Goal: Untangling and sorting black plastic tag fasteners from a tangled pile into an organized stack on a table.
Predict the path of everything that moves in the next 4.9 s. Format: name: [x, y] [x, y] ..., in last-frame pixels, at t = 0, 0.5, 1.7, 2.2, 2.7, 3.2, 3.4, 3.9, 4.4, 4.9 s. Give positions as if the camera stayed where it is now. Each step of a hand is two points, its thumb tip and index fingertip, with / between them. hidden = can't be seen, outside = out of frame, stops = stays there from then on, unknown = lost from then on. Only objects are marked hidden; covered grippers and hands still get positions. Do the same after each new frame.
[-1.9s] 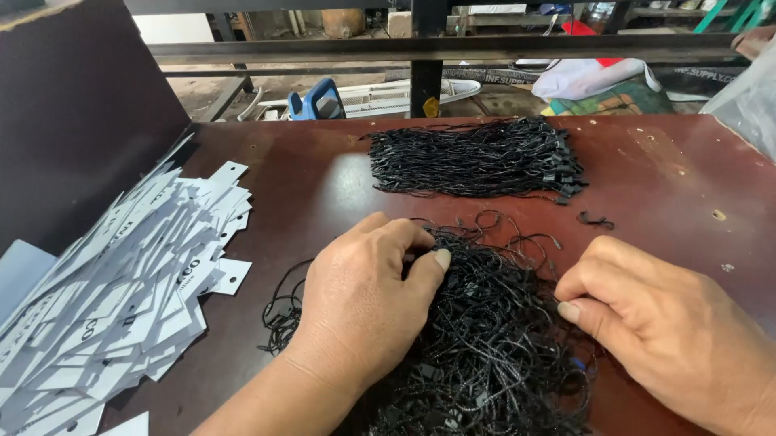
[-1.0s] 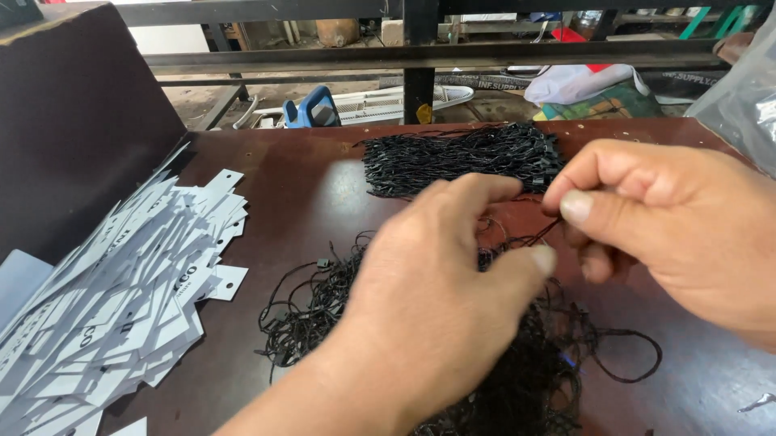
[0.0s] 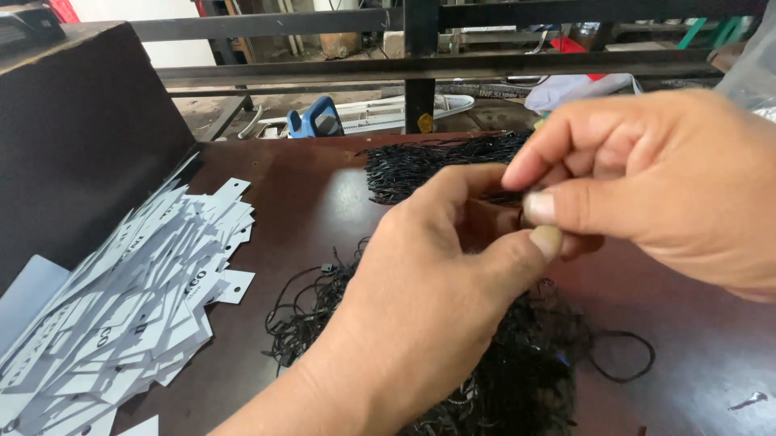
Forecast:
black string tag fastener: [524, 218] [512, 184] [466, 171] hidden hidden hidden hidden hidden hidden hidden
black string tag fastener: hidden hidden hidden hidden [427, 246] [444, 233] [474, 227] [529, 163] [569, 143] [513, 174]
left hand: [554, 228]/[542, 194] [419, 224]/[429, 248] [374, 177]/[380, 185] [407, 233]/[413, 236] [402, 248]/[409, 249] [415, 242]/[411, 253] [447, 259]/[418, 260] [478, 223]/[478, 243] [571, 185]/[572, 201] [396, 213]/[400, 237]
right hand: [527, 202]/[508, 185] [601, 133]/[598, 122] [553, 163]/[550, 164] [522, 227]/[509, 223] [436, 240]/[439, 243] [464, 212]/[473, 220] [493, 204]/[488, 202] [581, 108]/[591, 94] unknown

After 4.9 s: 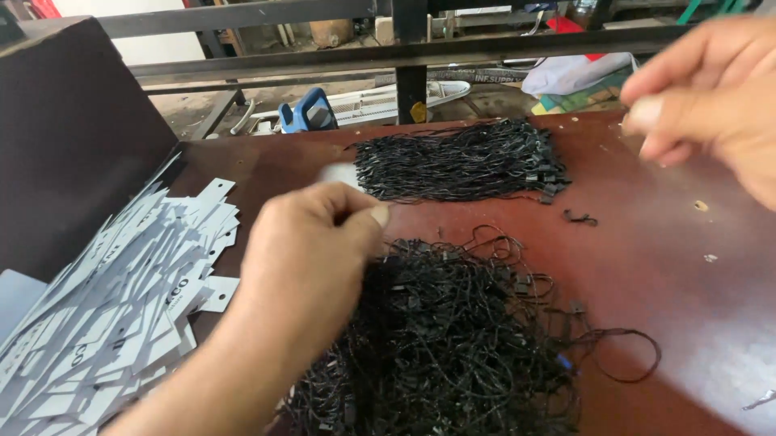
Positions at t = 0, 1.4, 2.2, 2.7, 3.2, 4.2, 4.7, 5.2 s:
black string tag fastener: hidden hidden [497, 277] [525, 228] [592, 145] [505, 198] [471, 156] [461, 159]
left hand: [383, 215]/[387, 239] [412, 238]/[415, 248] [421, 238]/[425, 250] [533, 237]/[516, 194] [512, 246]/[506, 269] [402, 222]/[390, 229] [369, 172]/[364, 189] [364, 174]/[368, 178]
right hand: [630, 112]/[631, 91] [483, 255]/[472, 262] [511, 280]/[523, 299] [523, 233]/[523, 215] [685, 70]/[667, 52] [611, 172]/[602, 171] [571, 146]/[575, 153] [558, 145]/[553, 145]

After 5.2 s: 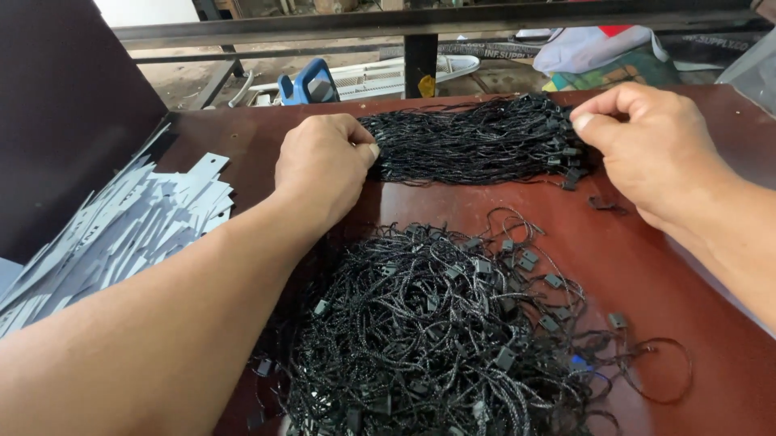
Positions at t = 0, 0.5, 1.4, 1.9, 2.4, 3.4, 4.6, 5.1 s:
black string tag fastener: hidden [518, 292] [536, 226] [635, 124] [513, 111] hidden hidden hidden
left hand: [368, 150]/[372, 154] [433, 240]/[424, 254] [488, 247]/[441, 225] [486, 227]/[489, 259] [370, 137]/[372, 167] [400, 188]/[416, 199] [412, 240]/[422, 255] [477, 258]/[429, 254]
right hand: [584, 123]/[579, 123] [546, 296]/[533, 299] [584, 206]/[581, 185] outside [653, 83]/[645, 81] [593, 199]/[571, 189] [578, 259]/[567, 268] [537, 293]/[527, 282]

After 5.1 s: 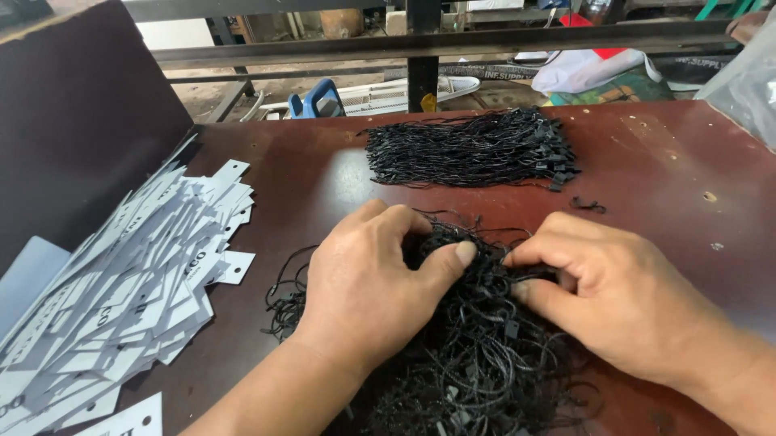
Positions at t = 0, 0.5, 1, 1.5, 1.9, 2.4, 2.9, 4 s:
black string tag fastener: hidden [540, 255] [552, 242] [546, 239] [549, 231] [539, 234] [494, 166] [494, 210]
left hand: [465, 243]/[425, 244] [449, 237]/[427, 244] [531, 214]/[518, 203] [540, 252]/[514, 263] [518, 241]/[521, 238] [500, 214]/[509, 212] [401, 109]/[420, 92] [494, 216]/[496, 239]
right hand: [521, 279]/[513, 270] [556, 249]/[540, 241] [562, 239]/[546, 225] [558, 236]/[559, 230] [581, 224]/[558, 218] [570, 231]/[541, 224] [558, 233]/[570, 221] [570, 246]/[550, 186]

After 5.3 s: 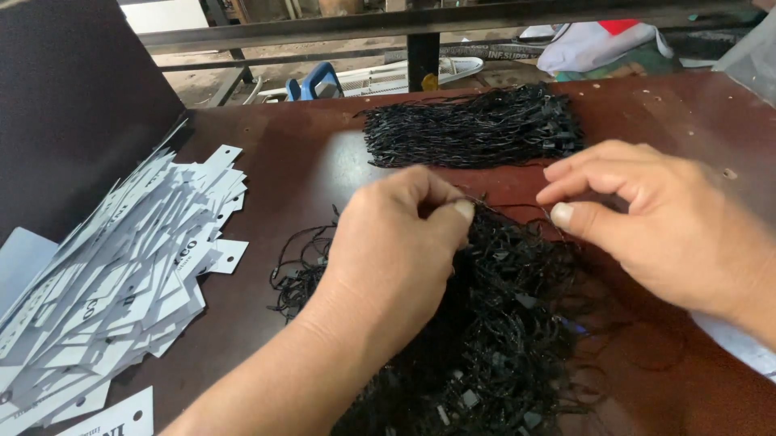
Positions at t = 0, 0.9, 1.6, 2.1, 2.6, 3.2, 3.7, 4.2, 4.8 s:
black string tag fastener: [509, 206] [551, 220] [558, 222] [515, 154] [504, 165] [472, 150] [485, 122] [478, 123] hidden
left hand: [465, 201]/[463, 229] [525, 205]/[493, 156] [541, 228]/[536, 237] [415, 132]/[396, 173] [487, 139]/[472, 182] [370, 131]/[362, 168] [384, 126]/[373, 150] [381, 129]/[376, 138] [465, 224]/[450, 222]
right hand: [560, 213]/[543, 202] [575, 210]/[567, 188] [586, 209]/[577, 193] [614, 176]/[602, 176] [582, 207]/[562, 119] [594, 166]/[571, 160] [592, 114]/[586, 114] [577, 109]/[570, 98] [532, 249]/[513, 230]

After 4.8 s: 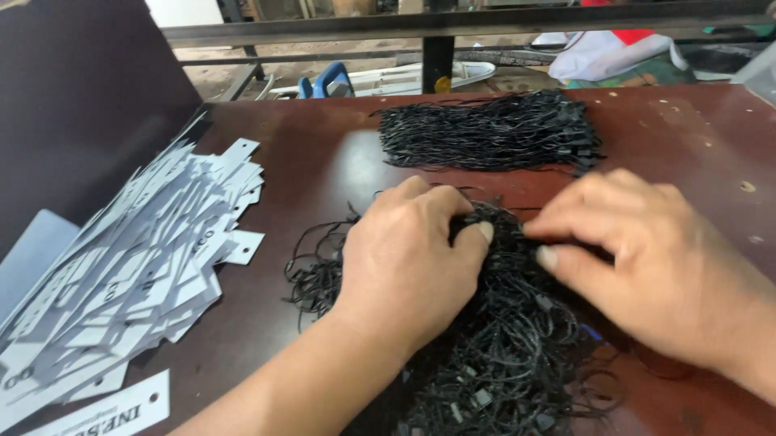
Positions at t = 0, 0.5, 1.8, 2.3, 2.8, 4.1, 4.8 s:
black string tag fastener: hidden hidden hidden [545, 222] [547, 219] [573, 92] [542, 113]
left hand: [482, 225]/[466, 223] [463, 213]/[460, 219] [455, 228]/[462, 223] [453, 228]/[460, 222] [460, 221]/[466, 215] [474, 78]/[462, 105] [458, 128]/[461, 149]
right hand: [548, 253]/[530, 233] [574, 236]/[557, 231] [559, 255]/[557, 252] [580, 237]/[567, 226] [577, 227]/[578, 222] [692, 100]/[691, 83] [633, 97]/[646, 89]

